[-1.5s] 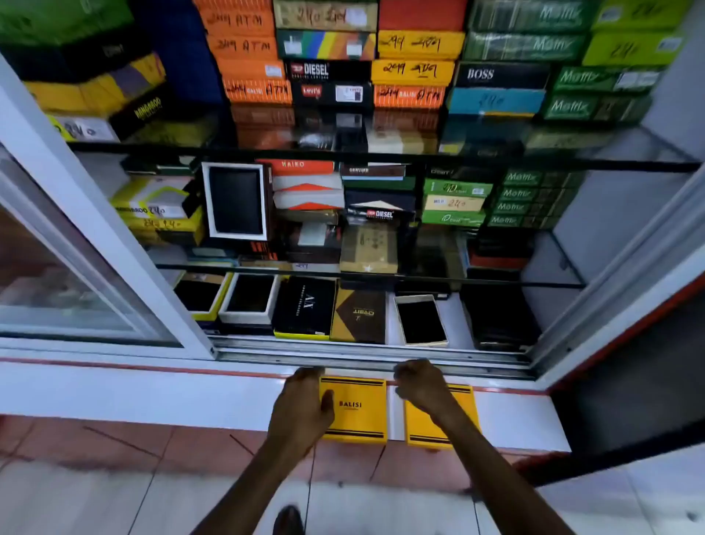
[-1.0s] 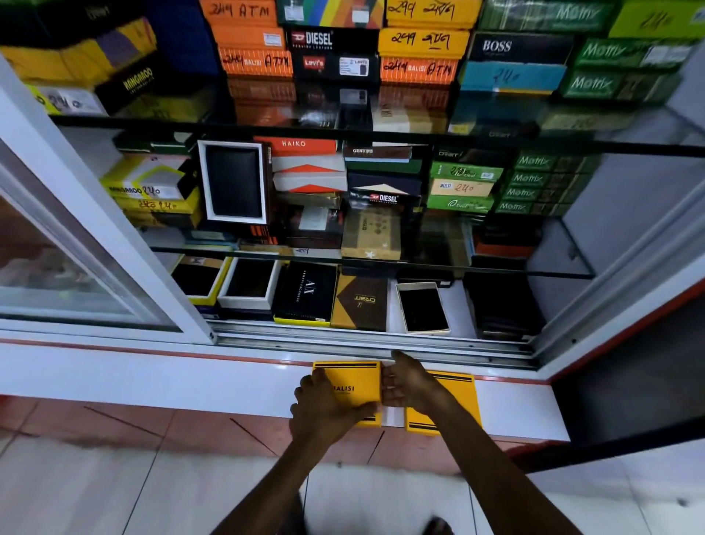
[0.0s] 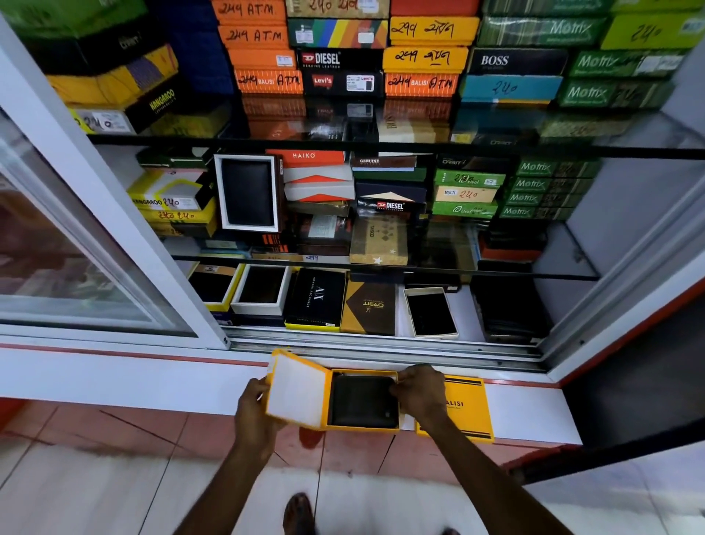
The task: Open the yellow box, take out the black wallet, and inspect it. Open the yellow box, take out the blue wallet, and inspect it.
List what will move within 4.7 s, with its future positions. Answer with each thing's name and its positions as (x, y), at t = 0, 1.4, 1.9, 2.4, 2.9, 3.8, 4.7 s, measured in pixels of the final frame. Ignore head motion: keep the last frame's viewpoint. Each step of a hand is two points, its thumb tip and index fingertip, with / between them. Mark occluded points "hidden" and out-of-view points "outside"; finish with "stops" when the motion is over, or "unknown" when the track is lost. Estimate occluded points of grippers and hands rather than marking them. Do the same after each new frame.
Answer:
yellow Balisi wallet box: (361, 400) (345, 396) stops
yellow Balisi wallet box: (456, 407) (458, 403) (475, 400) (472, 398) (461, 400) (470, 410) (470, 410)
blue zip wallet: hidden hidden (485, 410) (462, 403) (453, 405) (451, 375) (409, 345)
left hand: (270, 386)/(280, 387) (451, 392)/(426, 386) (501, 400)/(441, 385) (393, 399)/(396, 400) (431, 366)/(424, 384) (429, 348)/(434, 353) (412, 313)/(418, 308)
right hand: (389, 390)/(395, 386) (502, 365)/(478, 405) (497, 403)/(490, 397) (501, 404)/(501, 394) (487, 400)/(482, 390) (477, 364)/(491, 365) (439, 304)/(432, 297)

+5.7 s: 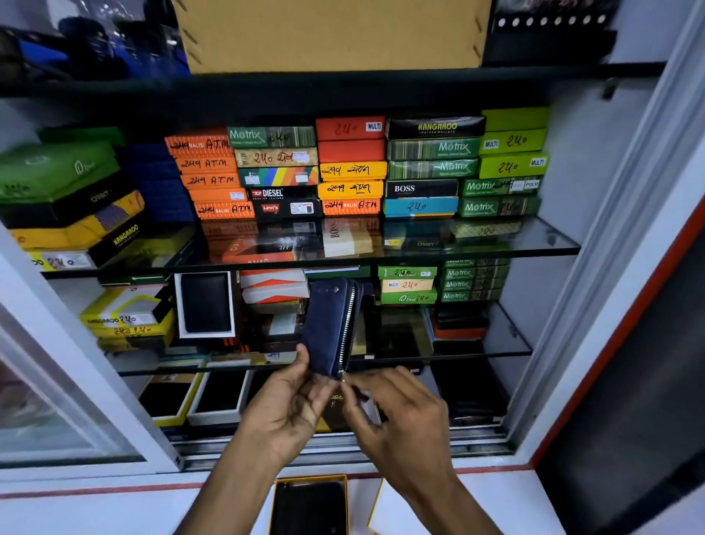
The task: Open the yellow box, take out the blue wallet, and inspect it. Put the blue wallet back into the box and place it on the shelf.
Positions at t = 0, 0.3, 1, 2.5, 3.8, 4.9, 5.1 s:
yellow Balisi wallet box: (394, 514) (394, 514) (394, 514) (394, 514) (415, 402) (398, 298) (397, 298)
blue zip wallet: (332, 327) (329, 346) (365, 417) (425, 517) (411, 401) (398, 300) (397, 299)
left hand: (311, 347)/(327, 354) (296, 357)/(311, 349) (340, 384)/(348, 378) (410, 479)/(394, 481) (372, 402)/(372, 378) (364, 311)/(352, 292) (333, 374)/(329, 360)
right hand: (347, 382)/(349, 383) (374, 358)/(373, 358) (341, 351)/(337, 338) (449, 513)/(458, 513) (440, 396)/(446, 375) (422, 301)/(440, 279) (410, 359)/(408, 345)

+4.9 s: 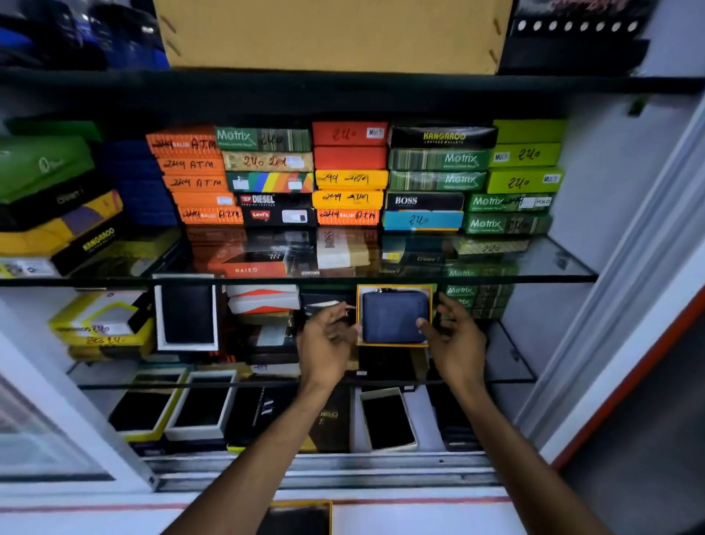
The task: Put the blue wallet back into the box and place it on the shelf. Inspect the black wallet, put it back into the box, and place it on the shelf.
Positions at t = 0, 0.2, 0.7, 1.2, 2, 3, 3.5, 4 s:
yellow Balisi wallet box: (298, 518) (298, 518) outside outside outside stops
black zip wallet: (297, 522) (297, 522) outside outside (283, 514) (284, 372) (276, 408) (327, 476)
left hand: (357, 329)/(346, 307) (321, 397)/(317, 382) outside/(252, 531) outside/(248, 529) (287, 460)/(292, 455) (266, 386)/(293, 391) (244, 405)/(264, 389) (299, 437)/(313, 437)
right hand: (420, 320)/(441, 297) (405, 384)/(404, 369) outside/(320, 515) (289, 524)/(313, 511) (298, 445)/(287, 428) (290, 443)/(298, 446) (336, 385)/(336, 383) (320, 386)/(316, 375)

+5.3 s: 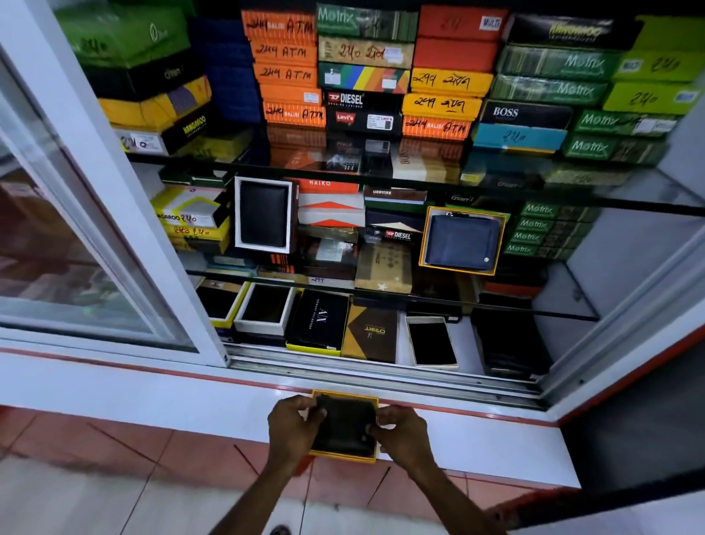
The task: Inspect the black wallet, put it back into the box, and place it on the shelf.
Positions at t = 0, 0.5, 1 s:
yellow Balisi wallet box: (344, 426) (352, 370) (367, 222)
black zip wallet: (345, 426) (352, 372) (366, 227)
left hand: (325, 412)/(318, 407) (322, 368)/(316, 350) (351, 231)/(343, 207)
right hand: (365, 432)/(374, 420) (391, 372)/(394, 360) (389, 231)/(403, 213)

